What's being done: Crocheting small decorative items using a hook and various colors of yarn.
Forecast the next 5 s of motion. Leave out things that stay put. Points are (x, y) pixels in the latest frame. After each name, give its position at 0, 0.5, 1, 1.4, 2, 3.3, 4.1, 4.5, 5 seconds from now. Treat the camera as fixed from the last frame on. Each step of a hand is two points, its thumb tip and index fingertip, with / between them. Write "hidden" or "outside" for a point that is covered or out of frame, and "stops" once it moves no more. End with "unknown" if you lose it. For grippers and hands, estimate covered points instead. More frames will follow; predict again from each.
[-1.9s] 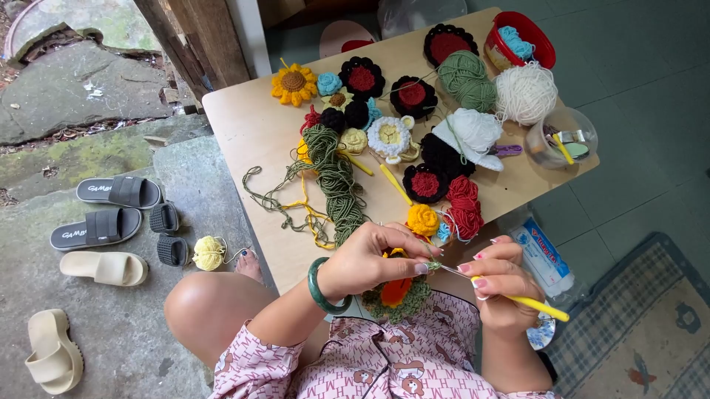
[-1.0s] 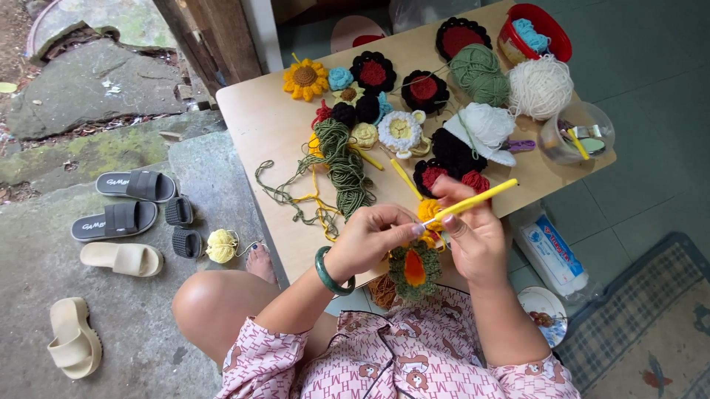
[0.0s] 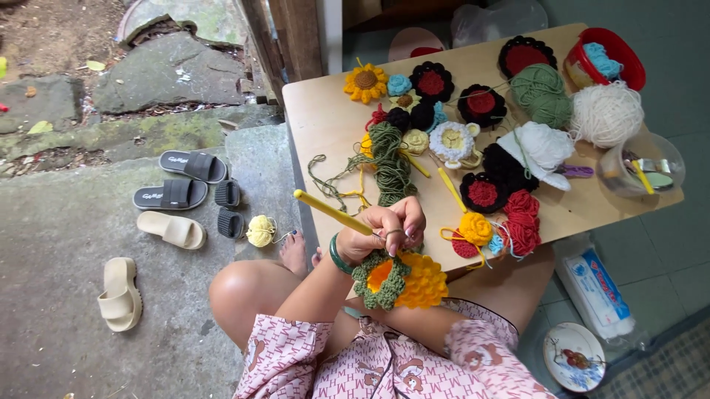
yellow-handled crochet hook: (338, 216) (415, 143) (380, 135) (392, 134) (404, 143) (490, 167) (538, 250) (541, 299) (570, 255)
yellow-orange crochet piece with green edging: (399, 279) (410, 253) (402, 242) (412, 244) (420, 241) (456, 264) (473, 265) (488, 281) (492, 262)
left hand: (385, 235)/(392, 253) (401, 195)/(409, 200) (397, 188)/(398, 190) (399, 191)/(405, 192) (415, 205)/(411, 206) (465, 240)/(458, 244) (480, 250)/(490, 227) (490, 267)/(496, 224) (498, 252)/(507, 214)
right hand: (340, 303)/(345, 313) (336, 317)/(338, 323) (375, 346)/(371, 348) (382, 348)/(375, 348) (385, 354)/(372, 348) (474, 332)/(452, 326) (517, 253)/(526, 246) (501, 278)/(489, 278) (549, 265)/(547, 260)

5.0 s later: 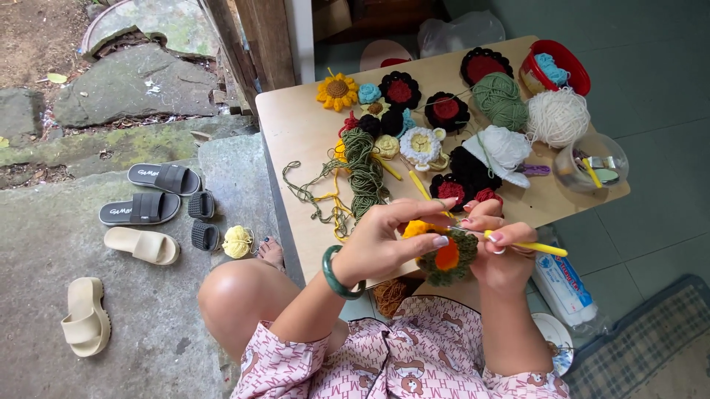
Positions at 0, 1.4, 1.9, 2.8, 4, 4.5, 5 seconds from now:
yellow-handled crochet hook: (510, 241) (486, 248) (495, 238) (522, 251) (514, 308) (483, 301) (511, 306)
yellow-orange crochet piece with green edging: (440, 252) (429, 271) (428, 278) (431, 273) (432, 257) (431, 268) (438, 294)
left hand: (445, 242)/(450, 206) (444, 259)/(444, 202) (444, 251)/(449, 198) (445, 251)/(452, 207) (442, 244)/(467, 229) (451, 258)/(449, 214) (452, 265)/(455, 219)
right hand: (493, 251)/(491, 247) (467, 262)/(461, 256) (486, 252)/(483, 246) (504, 262)/(498, 256) (471, 290)/(471, 279) (448, 265)/(456, 271) (479, 293)/(471, 293)

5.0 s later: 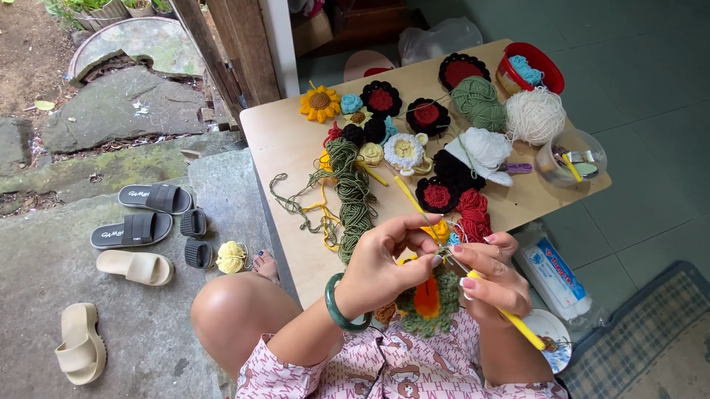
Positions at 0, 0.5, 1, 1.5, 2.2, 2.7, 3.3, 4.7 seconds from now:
yellow-handled crochet hook: (495, 300) (512, 263) (513, 253) (494, 290) (516, 269) (491, 288) (482, 313) (510, 281)
yellow-orange crochet piece with green edging: (425, 294) (420, 277) (421, 268) (426, 285) (438, 275) (430, 278) (435, 277) (421, 295)
left hand: (437, 264)/(437, 220) (431, 253)/(436, 227) (428, 243)/(437, 221) (435, 261)/(439, 238) (432, 264)/(446, 220) (439, 258)/(449, 206) (449, 294)/(465, 224) (441, 277)/(455, 225)
right hand: (464, 289)/(456, 290) (497, 266)/(489, 264) (506, 252)/(486, 246) (465, 288)/(459, 278) (492, 277)/(479, 268) (452, 277)/(449, 276) (456, 304)/(455, 310) (490, 285)/(482, 281)

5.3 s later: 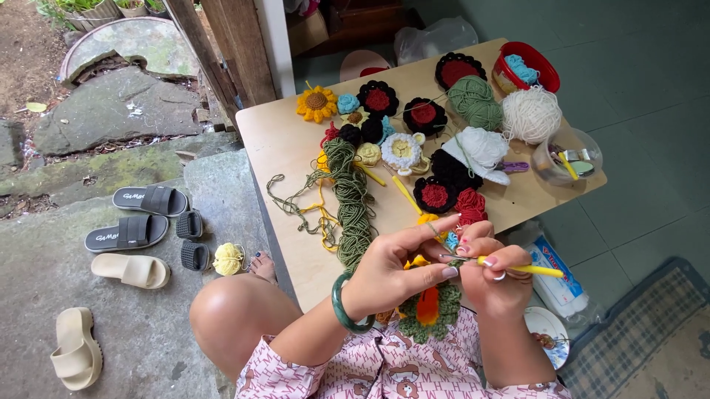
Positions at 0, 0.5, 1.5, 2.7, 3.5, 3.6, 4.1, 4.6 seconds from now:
yellow-handled crochet hook: (507, 266) (501, 271) (523, 309) (506, 249) (521, 261) (525, 246) (511, 239) (558, 200)
yellow-orange crochet piece with green edging: (427, 297) (427, 292) (404, 260) (438, 283) (441, 282) (447, 276) (446, 287) (466, 244)
left hand: (451, 275)/(454, 216) (442, 276)/(454, 226) (437, 270)/(457, 238) (448, 269)/(448, 221) (445, 271)/(436, 199) (437, 263)/(437, 196) (456, 286)/(454, 196) (446, 225)/(469, 151)
right hand: (488, 276)/(484, 271) (485, 278)/(486, 278) (488, 298)/(488, 298) (506, 258)/(503, 255) (495, 262)/(499, 262) (505, 252)/(508, 250) (520, 254)/(502, 255) (566, 210)/(547, 212)

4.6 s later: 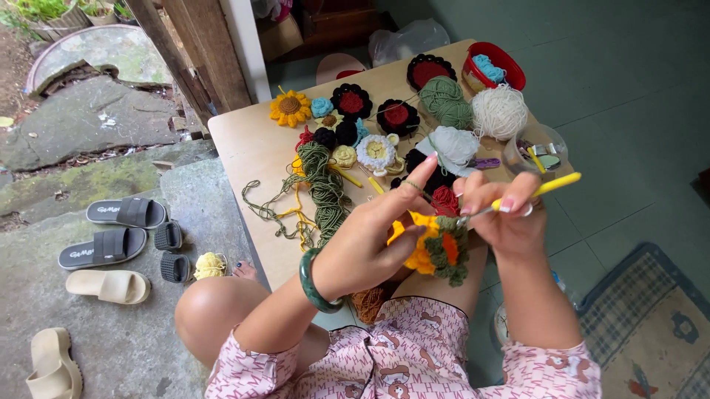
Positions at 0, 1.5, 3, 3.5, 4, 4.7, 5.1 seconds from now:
yellow-handled crochet hook: (521, 197) (464, 242) (455, 224) (464, 236) (469, 232) (481, 247) (473, 297)
yellow-orange crochet piece with green edging: (434, 246) (403, 251) (391, 265) (382, 267) (383, 268) (384, 270) (388, 280)
left hand: (415, 228)/(431, 155) (419, 241)/(379, 152) (405, 241)/(386, 166) (411, 249)/(390, 164) (411, 246)/(390, 166) (403, 252)/(384, 164) (399, 250)/(406, 197)
right hand: (530, 206)/(512, 209) (438, 235)/(434, 235) (457, 228)/(447, 226) (455, 241)/(447, 239) (462, 238)/(453, 237) (468, 261)/(454, 253) (445, 298)/(436, 284)

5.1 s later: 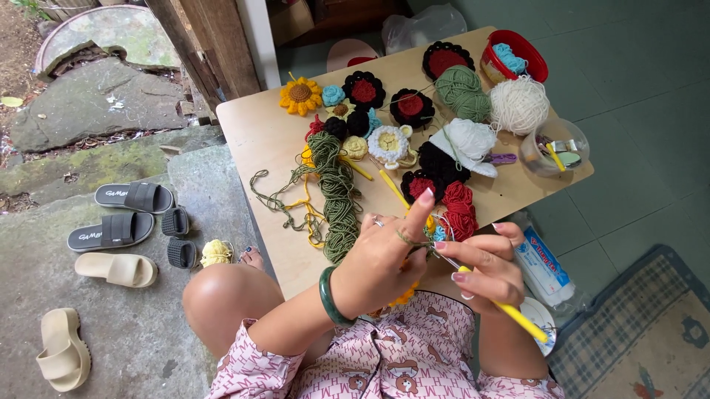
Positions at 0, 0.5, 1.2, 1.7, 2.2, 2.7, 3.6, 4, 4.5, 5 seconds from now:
yellow-handled crochet hook: (491, 297) (474, 310) (451, 287) (444, 280) (455, 284) (470, 284) (487, 255) (489, 253) (501, 279) (508, 285)
yellow-orange crochet piece with green edging: (405, 275) (418, 275) (426, 258) (425, 253) (420, 255) (410, 260) (404, 282) (417, 278) (418, 278) (412, 273)
left hand: (416, 245)/(430, 191) (433, 256)/(408, 178) (444, 246)/(400, 162) (440, 240)/(397, 158) (439, 244)/(397, 163) (435, 236)/(390, 150) (438, 259)/(415, 167) (437, 263)/(420, 177) (426, 253)/(427, 186) (429, 254)/(438, 198)
right hand: (463, 296)/(453, 281) (447, 295)/(438, 294) (444, 269)/(425, 272) (440, 265)/(417, 265) (438, 263)/(426, 268) (450, 267)/(441, 269) (480, 260)/(479, 257) (490, 265)/(485, 264) (482, 287)/(465, 281) (487, 295)/(467, 284)

